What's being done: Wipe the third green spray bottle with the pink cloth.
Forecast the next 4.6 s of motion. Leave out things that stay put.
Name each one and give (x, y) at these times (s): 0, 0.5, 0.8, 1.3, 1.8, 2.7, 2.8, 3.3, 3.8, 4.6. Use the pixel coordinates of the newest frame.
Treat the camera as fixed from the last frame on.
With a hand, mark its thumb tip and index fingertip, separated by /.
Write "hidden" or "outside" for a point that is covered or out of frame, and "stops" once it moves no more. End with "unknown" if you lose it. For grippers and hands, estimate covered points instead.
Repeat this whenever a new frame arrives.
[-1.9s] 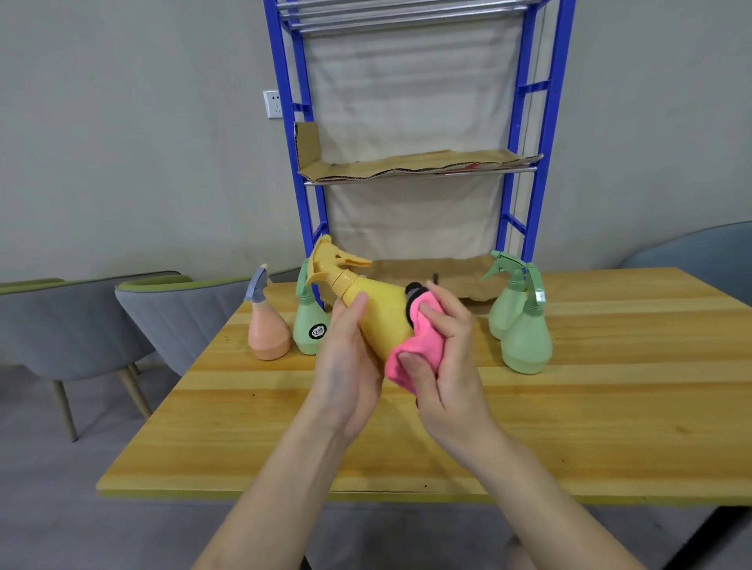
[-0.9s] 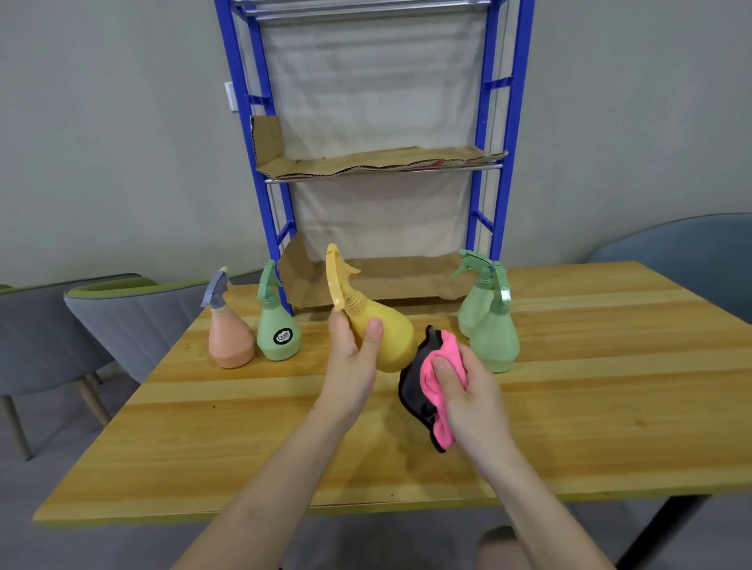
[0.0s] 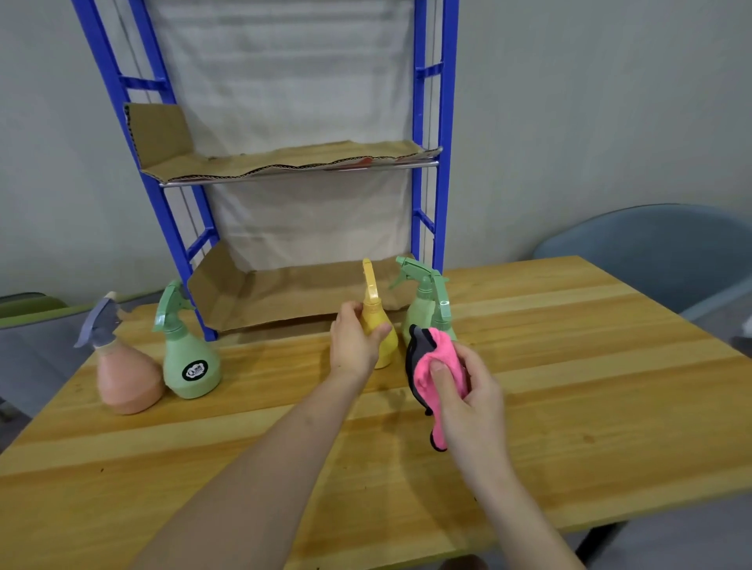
yellow spray bottle: (377, 323) (331, 317) stops
pink cloth with black trim: (432, 376) (403, 372) (306, 376) (247, 366) (267, 362) (290, 368) (289, 366) (286, 369) (248, 387) (249, 407)
green spray bottle with round sticker: (188, 353) (188, 353) (188, 353) (188, 353) (194, 362) (258, 436) (254, 435) (257, 439) (256, 456) (250, 466)
left hand: (388, 324)/(361, 307) (344, 333)/(328, 321) (220, 361)/(212, 358) (169, 319)/(141, 313) (180, 331)/(173, 324) (238, 404)/(231, 389) (207, 386)/(213, 370) (225, 360)/(228, 349) (218, 388)/(221, 378) (204, 390)/(214, 385)
right hand: (436, 362)/(436, 338) (407, 357)/(413, 338) (311, 361)/(311, 343) (255, 348)/(249, 332) (275, 346)/(265, 327) (288, 337)/(286, 324) (288, 334)/(285, 321) (278, 342)/(268, 334) (219, 374)/(216, 366) (219, 391)/(223, 384)

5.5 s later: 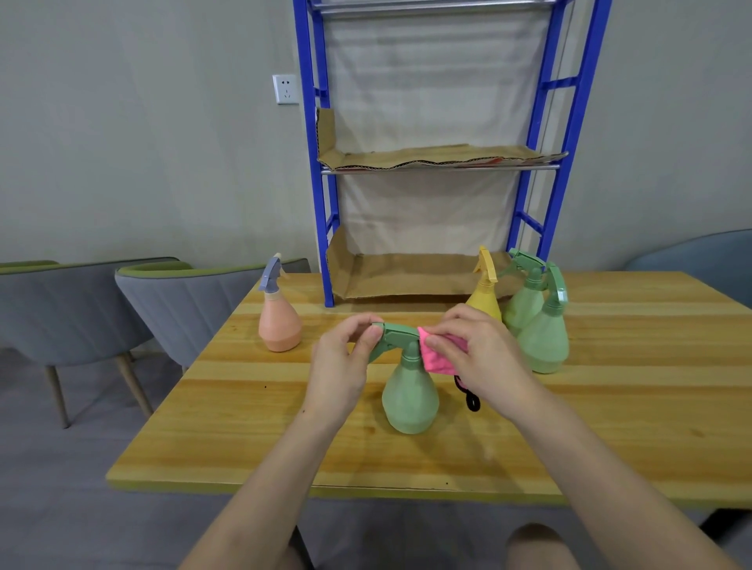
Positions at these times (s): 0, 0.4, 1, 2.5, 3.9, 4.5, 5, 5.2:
pink cloth with black trim: (441, 355) (445, 356) (412, 340) (413, 340) (410, 340) (419, 338) (416, 344) (426, 342)
right hand: (428, 335)/(422, 331) (434, 339)/(425, 331) (406, 322)/(398, 315) (392, 343)/(398, 326) (392, 340)/(398, 328) (405, 335)/(395, 324) (392, 356)/(403, 330) (409, 357)/(403, 328)

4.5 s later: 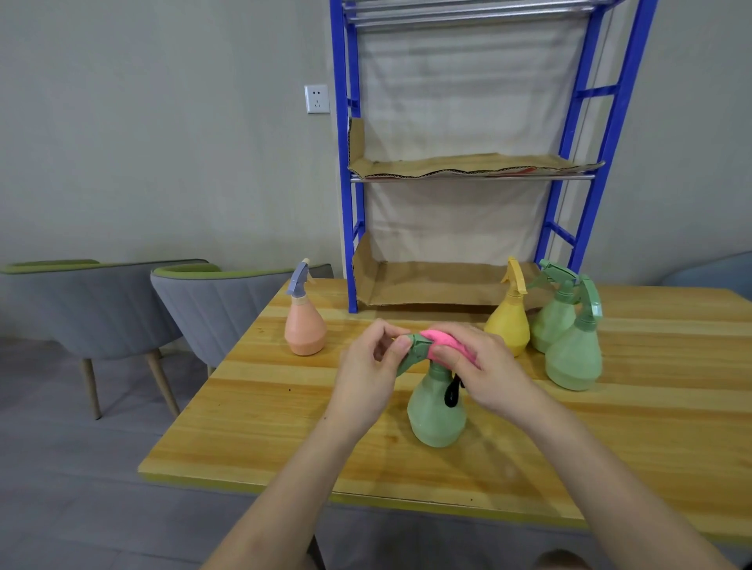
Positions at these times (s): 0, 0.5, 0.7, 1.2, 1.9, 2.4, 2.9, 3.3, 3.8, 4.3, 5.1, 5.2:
pink cloth with black trim: (447, 348) (443, 354) (453, 353) (452, 353) (456, 352) (469, 368) (475, 369) (479, 369) (454, 351) (456, 354) (446, 358) (452, 359)
green spray bottle with round sticker: (435, 400) (434, 402) (436, 399) (435, 399) (436, 397) (431, 397) (430, 391) (430, 384) (434, 386) stops
left hand: (407, 334)/(412, 340) (403, 338)/(409, 342) (405, 337)/(410, 340) (405, 335)/(410, 341) (404, 333)/(410, 336) (405, 322)/(413, 322) (438, 328)/(407, 310) (420, 334)/(433, 325) (428, 333)/(448, 325) (429, 332)/(448, 330) stops
right hand: (432, 344)/(422, 333) (418, 364)/(430, 339) (436, 366)/(430, 337) (434, 366)/(431, 334) (437, 367)/(432, 337) (452, 359)/(449, 342) (478, 331)/(462, 328) (491, 343)/(485, 330) (448, 344)/(448, 323) (452, 345)/(451, 328) (440, 363)/(438, 345) (447, 357)/(444, 341)

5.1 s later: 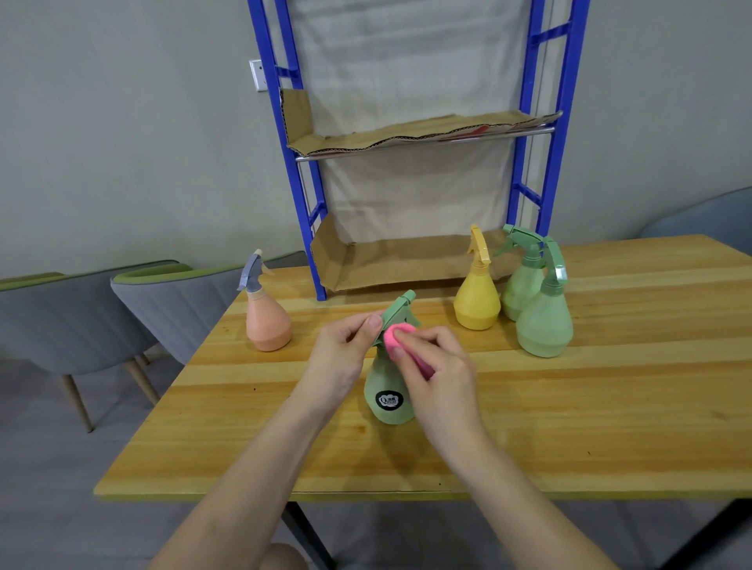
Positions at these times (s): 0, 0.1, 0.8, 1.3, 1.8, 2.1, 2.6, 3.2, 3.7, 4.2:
pink cloth with black trim: (402, 342) (408, 342) (412, 352) (412, 379) (397, 349) (402, 360) (415, 387) (444, 346) (435, 365) (447, 371)
left hand: (378, 316)/(400, 312) (380, 316)/(401, 314) (379, 315)/(402, 315) (377, 315)/(400, 316) (375, 312)/(394, 325) (375, 312)/(390, 333) (385, 322)/(399, 313) (383, 320)/(397, 310) (381, 320)/(392, 315) (381, 322)/(392, 316)
right hand: (396, 348)/(392, 329) (403, 341)/(399, 324) (406, 355)/(405, 335) (404, 333)/(398, 356) (393, 354)/(392, 343) (394, 351)/(392, 339) (401, 354)/(393, 344) (449, 321)/(443, 297) (421, 336)/(409, 333) (434, 348)/(417, 338)

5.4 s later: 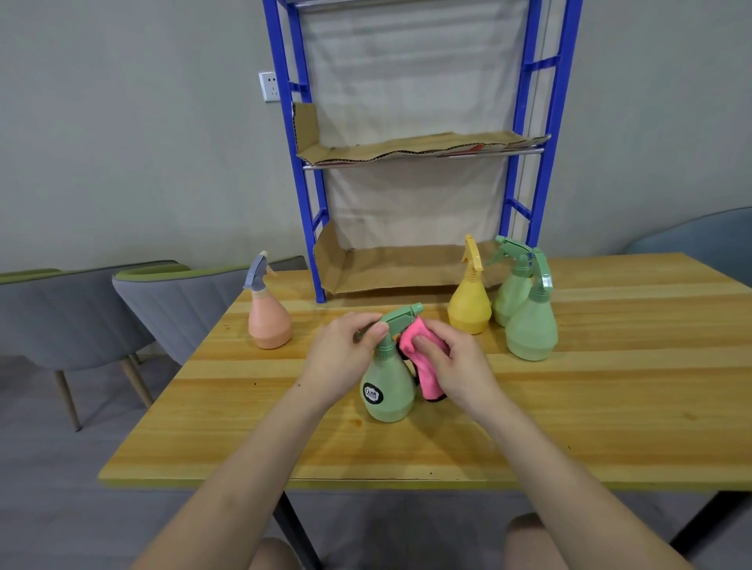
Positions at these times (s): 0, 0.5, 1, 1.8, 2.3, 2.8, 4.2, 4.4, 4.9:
pink cloth with black trim: (422, 357) (439, 362) (441, 378) (414, 386) (413, 389) (416, 394) (417, 399) stops
left hand: (382, 322)/(392, 324) (381, 320)/(391, 320) (388, 323)/(396, 325) (395, 361)/(387, 348) (389, 359)/(381, 343) (387, 356)/(381, 343) (382, 361)/(378, 344) (382, 358)/(379, 341) (375, 362)/(369, 339)
right hand: (416, 337)/(407, 330) (434, 343)/(424, 332) (437, 355)/(437, 339) (413, 367)/(406, 346) (409, 372)/(406, 343) (409, 378)/(409, 349) (413, 385)/(404, 386) (414, 389)/(408, 379) (411, 389)/(410, 362)

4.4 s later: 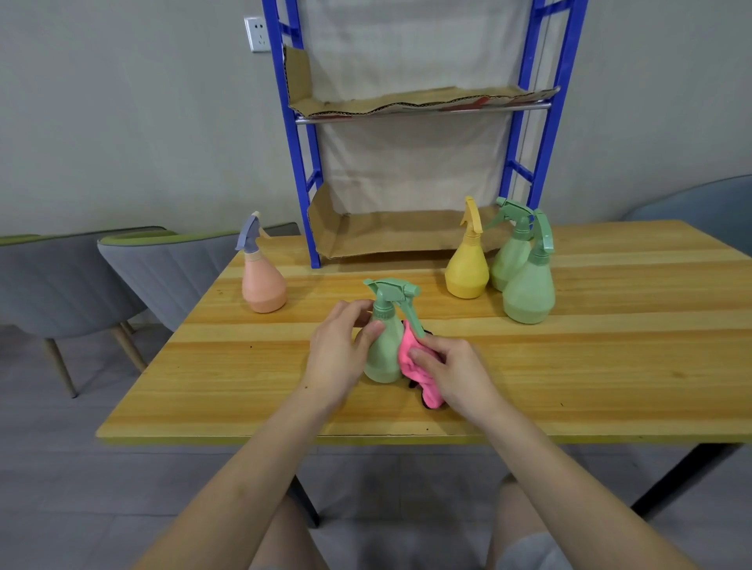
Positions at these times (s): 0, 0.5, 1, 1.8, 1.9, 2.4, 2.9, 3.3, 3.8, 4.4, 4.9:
pink cloth with black trim: (417, 364) (417, 364) (415, 365) (404, 353) (398, 345) (400, 345) (404, 352) (412, 365) (413, 364) (410, 363) (407, 359)
left hand: (380, 319)/(377, 302) (372, 323)/(367, 301) (364, 328)/(367, 308) (383, 329)/(364, 304) (379, 329)/(368, 309) (372, 327)/(368, 309) (372, 334)/(365, 311) (374, 329)/(366, 305) (372, 326)/(366, 304) (370, 326)/(367, 313) (362, 329)/(361, 309)
right hand: (411, 351)/(405, 341) (408, 351)/(408, 324) (406, 354)/(405, 327) (398, 341)/(398, 310) (395, 337)/(395, 304) (397, 331)/(395, 301) (397, 342)/(398, 310) (406, 355)/(407, 327) (406, 350)/(402, 326) (404, 348)/(395, 326) (402, 339)/(391, 317)

